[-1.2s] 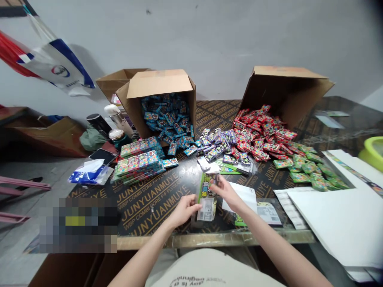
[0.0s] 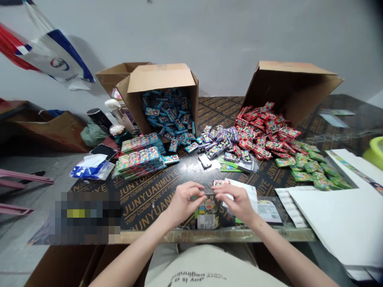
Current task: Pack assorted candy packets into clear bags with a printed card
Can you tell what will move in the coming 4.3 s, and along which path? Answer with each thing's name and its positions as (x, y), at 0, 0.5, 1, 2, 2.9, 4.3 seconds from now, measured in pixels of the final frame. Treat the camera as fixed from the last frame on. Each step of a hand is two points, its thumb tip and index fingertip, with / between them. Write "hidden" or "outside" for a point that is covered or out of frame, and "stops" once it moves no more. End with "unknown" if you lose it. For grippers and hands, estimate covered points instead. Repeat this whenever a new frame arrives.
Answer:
clear bag with printed card: (208, 211) (175, 192) (173, 207) (176, 195) (168, 202) (183, 192)
purple candy packet: (205, 160) (205, 160) (205, 160) (205, 160) (200, 179) hidden
left hand: (207, 197)/(208, 200) (155, 186)/(153, 186) (190, 229)/(191, 197) (190, 202)/(184, 172) (196, 185)/(193, 173) (192, 202)/(188, 173)
right hand: (218, 194)/(214, 194) (192, 180)/(192, 168) (172, 164)/(181, 150) (201, 196)/(196, 178) (205, 175)/(195, 168) (204, 199)/(207, 174)

